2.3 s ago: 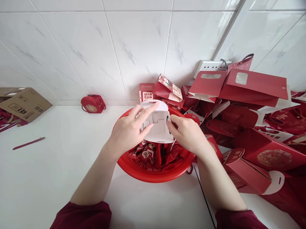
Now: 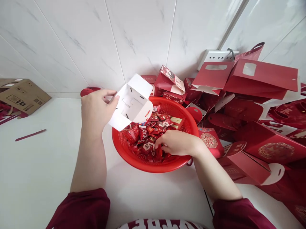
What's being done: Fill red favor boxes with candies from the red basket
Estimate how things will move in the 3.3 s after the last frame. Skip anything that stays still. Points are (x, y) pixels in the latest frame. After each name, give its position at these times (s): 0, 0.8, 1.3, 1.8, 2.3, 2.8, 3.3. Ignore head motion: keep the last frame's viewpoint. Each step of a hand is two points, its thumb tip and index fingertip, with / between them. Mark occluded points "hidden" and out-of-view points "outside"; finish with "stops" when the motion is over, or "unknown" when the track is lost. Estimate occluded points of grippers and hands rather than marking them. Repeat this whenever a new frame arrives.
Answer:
red favor box with white lining and gold cord: (131, 103) (128, 103) (129, 107) (129, 109) (139, 117) (145, 123) (129, 107)
small dark red wrapped candy: hidden hidden hidden (141, 152) (149, 155) (144, 125) hidden
left hand: (117, 98)/(117, 94) (113, 97)/(113, 94) (115, 100)/(116, 98) (116, 102)/(117, 99) (129, 106)/(131, 105) (138, 112)/(141, 112) (115, 102)/(115, 101)
right hand: (165, 146)/(156, 151) (147, 139)/(142, 145) (150, 157)/(133, 148) (140, 151)/(136, 154) (156, 154)/(149, 155) (164, 115)/(161, 116) (165, 119)/(161, 124)

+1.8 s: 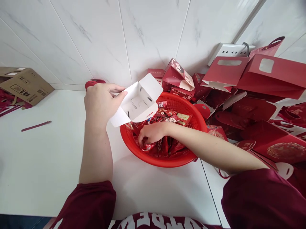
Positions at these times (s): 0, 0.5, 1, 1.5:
red favor box with white lining and gold cord: (138, 102) (148, 111) (153, 117) (137, 101)
small dark red wrapped candy: (147, 146) (163, 148) (153, 119) hidden
left hand: (125, 94)/(126, 91) (139, 99)/(140, 97) (147, 105)/(150, 105) (123, 94)/(123, 93)
right hand: (147, 144)/(143, 148) (169, 147)/(163, 148) (178, 108)/(174, 109) (173, 114)/(168, 119)

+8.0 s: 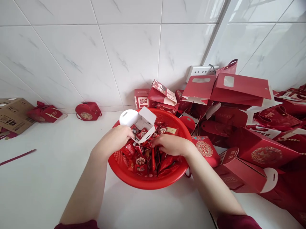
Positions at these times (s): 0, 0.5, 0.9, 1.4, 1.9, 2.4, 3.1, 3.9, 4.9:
red favor box with white lining and gold cord: (141, 125) (143, 125) (149, 131) (149, 137) (148, 133) (147, 132) (149, 135) (144, 138) (149, 136)
red wrapped candy with white print: (142, 134) (145, 138) (148, 141) hidden hidden hidden hidden hidden hidden
red and gold wrapped candy: hidden (160, 147) (174, 139) (149, 141) hidden hidden hidden hidden hidden
left hand: (131, 138)/(132, 147) (131, 136)/(134, 144) (132, 140)/(138, 149) (130, 151)/(133, 165) (132, 130)/(138, 128) (135, 135)/(136, 130) (137, 139)/(149, 138) (132, 130)/(133, 132) (148, 147)/(145, 131)
right hand: (161, 147)/(151, 150) (161, 150)/(160, 156) (175, 146)/(173, 137) (169, 127)/(164, 121) (169, 134)/(166, 136) (163, 133)/(159, 123) (161, 135)/(159, 136) (155, 137)/(149, 136) (158, 136)/(153, 133)

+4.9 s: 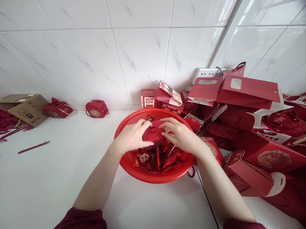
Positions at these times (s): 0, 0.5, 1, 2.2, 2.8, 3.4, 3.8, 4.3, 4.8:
red favor box with white lining and gold cord: (154, 133) (101, 125) (98, 129) (91, 99) stops
left hand: (153, 143)/(151, 128) (100, 129)/(96, 117) (104, 123)/(93, 115) (94, 96)/(86, 93) (101, 99)/(90, 93) (102, 98)/(90, 92) (105, 107)/(82, 105) (102, 108)/(85, 106) (103, 109)/(87, 107)
right hand: (164, 133)/(159, 130) (173, 125)/(169, 124) (170, 127)/(166, 127) (172, 123)/(169, 124) (168, 123)/(166, 124) stops

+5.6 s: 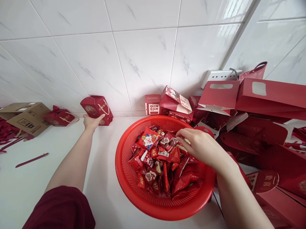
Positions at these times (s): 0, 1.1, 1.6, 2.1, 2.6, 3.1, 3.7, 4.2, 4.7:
red favor box with white lining and gold cord: (95, 106) (95, 107) (94, 107) (94, 113) stops
red favor box with white lining and dark cord: hidden hidden hidden (222, 143) (222, 143) (209, 133) (257, 152) (157, 160) (158, 156)
left hand: (105, 116)/(90, 114) (106, 116)/(90, 115) (106, 124)/(91, 120) (132, 132)/(130, 121) (156, 165)/(155, 152) (156, 162)/(155, 152) (157, 163)/(156, 153) (143, 156)/(153, 154) (139, 161)/(149, 168)
right hand: (180, 138)/(179, 140) (180, 138)/(178, 141) (221, 182)/(207, 191) unknown

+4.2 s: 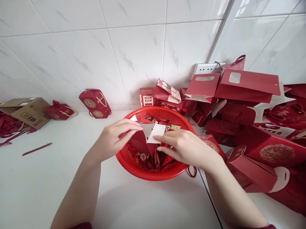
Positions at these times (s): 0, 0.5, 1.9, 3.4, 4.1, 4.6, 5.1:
red favor box with white lining and dark cord: (146, 137) (147, 134) (146, 131) (154, 139) (132, 117) (127, 116) (130, 119)
left hand: (133, 131)/(141, 130) (130, 138)/(139, 143) (152, 144)/(152, 147) (137, 132)/(132, 143) (116, 124)/(115, 135) (109, 124)/(110, 133) (113, 128)/(111, 136)
right hand: (160, 146)/(154, 141) (168, 137)/(156, 137) (165, 134)/(159, 135) (162, 129)/(169, 131) (181, 119)/(178, 121) (152, 115)/(155, 115) unknown

